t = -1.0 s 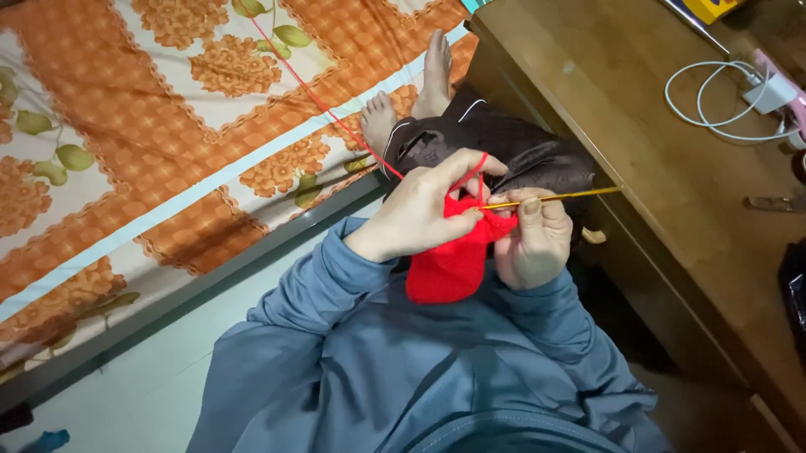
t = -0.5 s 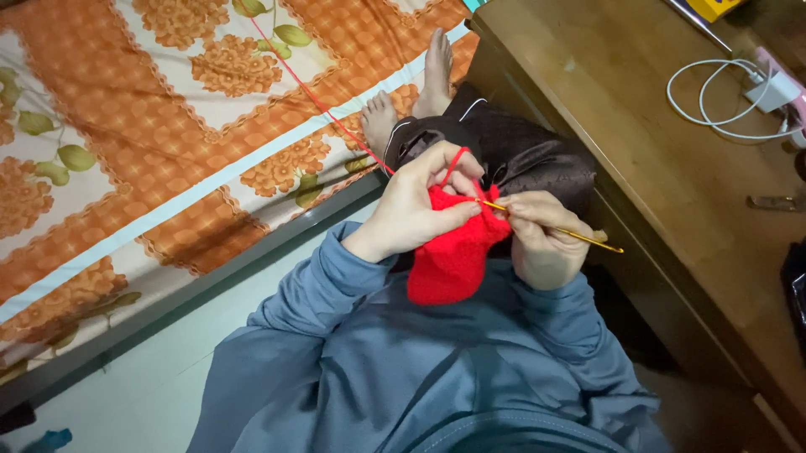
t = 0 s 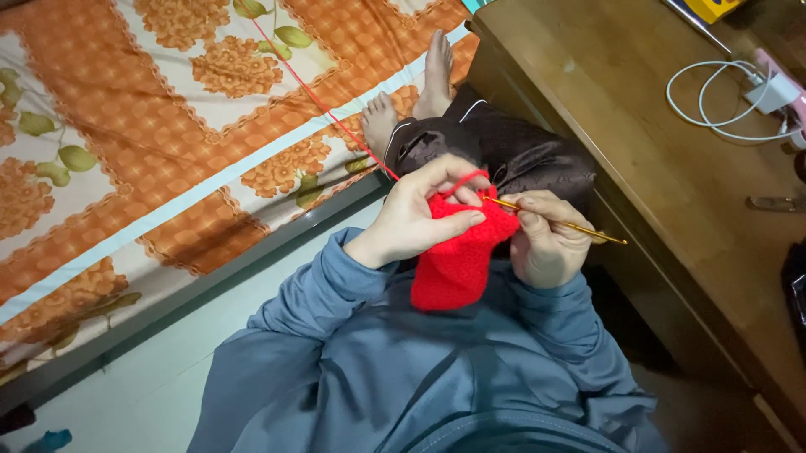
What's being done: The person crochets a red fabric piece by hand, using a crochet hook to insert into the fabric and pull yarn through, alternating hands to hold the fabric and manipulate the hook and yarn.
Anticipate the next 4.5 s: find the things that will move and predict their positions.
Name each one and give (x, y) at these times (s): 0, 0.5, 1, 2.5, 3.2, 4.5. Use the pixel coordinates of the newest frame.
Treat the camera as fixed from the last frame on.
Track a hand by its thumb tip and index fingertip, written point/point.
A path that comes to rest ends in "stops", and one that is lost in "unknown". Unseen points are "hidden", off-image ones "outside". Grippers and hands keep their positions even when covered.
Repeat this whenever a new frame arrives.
gold crochet hook: (554, 220) (561, 227) (560, 237) (575, 236) (571, 209) (573, 221)
left hand: (484, 221)/(485, 174) (488, 221)/(504, 169) (487, 226)/(499, 174) (487, 221)/(501, 172) (482, 237)/(500, 182) (490, 226)/(498, 172)
right hand: (521, 214)/(525, 207) (528, 223)/(530, 214) (521, 230)/(525, 225) (539, 232)/(533, 225) (538, 216)/(530, 220) (537, 215)/(535, 216)

